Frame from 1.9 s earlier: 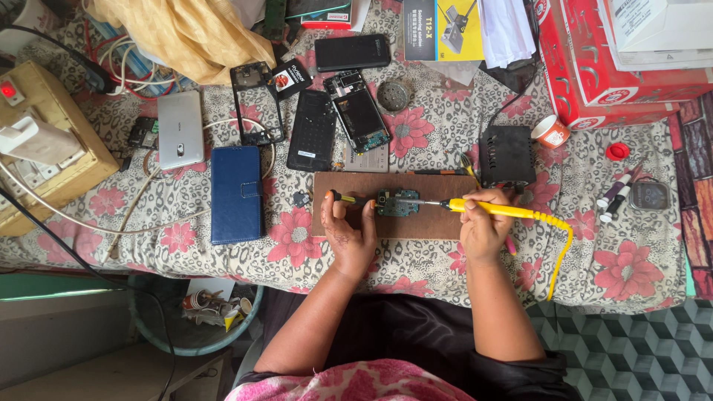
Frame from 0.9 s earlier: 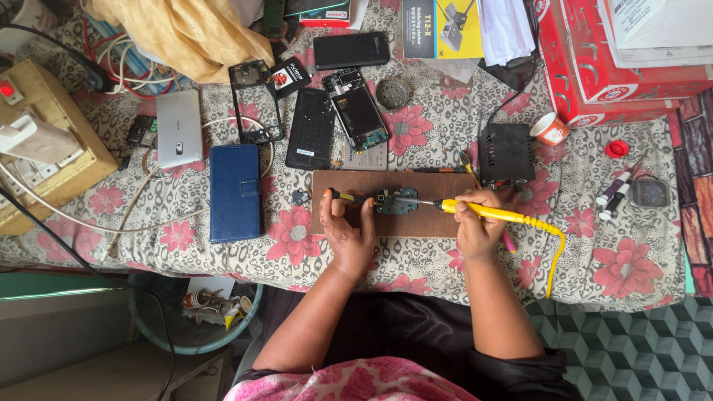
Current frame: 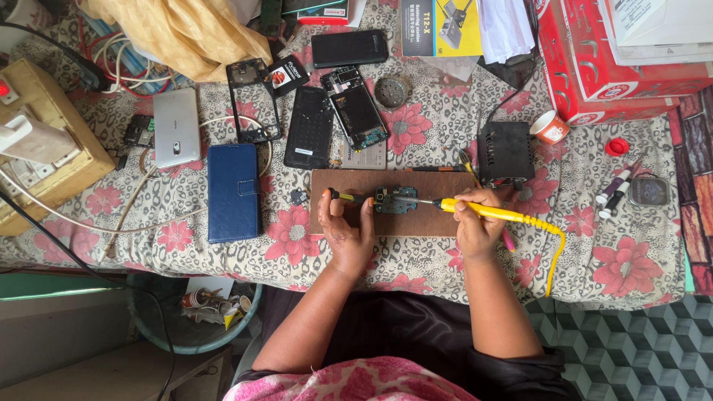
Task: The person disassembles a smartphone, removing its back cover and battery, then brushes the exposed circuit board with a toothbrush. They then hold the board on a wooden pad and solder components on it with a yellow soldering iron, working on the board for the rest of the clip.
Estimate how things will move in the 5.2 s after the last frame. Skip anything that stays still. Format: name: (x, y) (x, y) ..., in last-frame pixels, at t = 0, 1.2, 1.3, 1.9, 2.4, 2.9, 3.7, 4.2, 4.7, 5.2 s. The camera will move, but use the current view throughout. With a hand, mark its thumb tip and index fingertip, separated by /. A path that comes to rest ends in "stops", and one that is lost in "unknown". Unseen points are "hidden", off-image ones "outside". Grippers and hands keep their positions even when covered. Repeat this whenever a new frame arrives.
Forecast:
yellow soldering iron: (479, 209) (485, 204) (485, 205) (480, 209) (480, 209) (493, 205) (486, 207) (484, 213) (492, 207) (490, 207)
right hand: (459, 198)/(464, 194) (470, 193)/(473, 189) (469, 193)/(472, 190) (461, 196)/(466, 192) (461, 198)/(466, 193) (481, 193)/(484, 189) (470, 195)/(474, 191) (467, 201)/(472, 196) (479, 196)/(483, 191) (474, 195)/(477, 192)

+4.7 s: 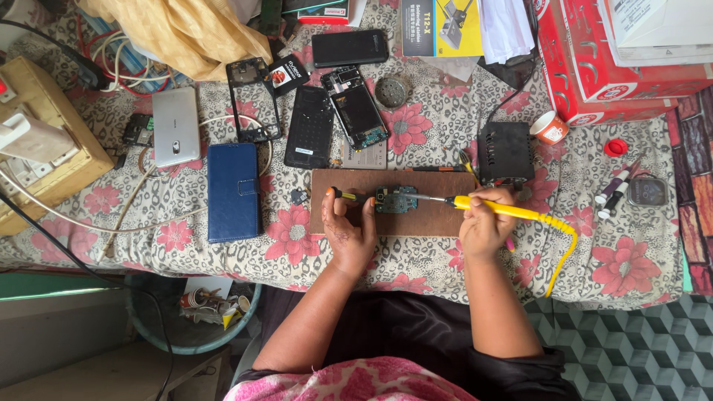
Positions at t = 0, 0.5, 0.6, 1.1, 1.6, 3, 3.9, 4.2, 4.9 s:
yellow soldering iron: (491, 207) (489, 207) (488, 208) (485, 211) (481, 219) (489, 209) (487, 212) (486, 214) (492, 211)
right hand: (478, 196)/(482, 191) (473, 195)/(477, 192) (473, 195)/(476, 191) (471, 199)/(475, 196) (464, 204)/(470, 202) (475, 197)/(479, 193) (473, 200)/(476, 197) (472, 203)/(475, 199) (477, 200)/(481, 196)

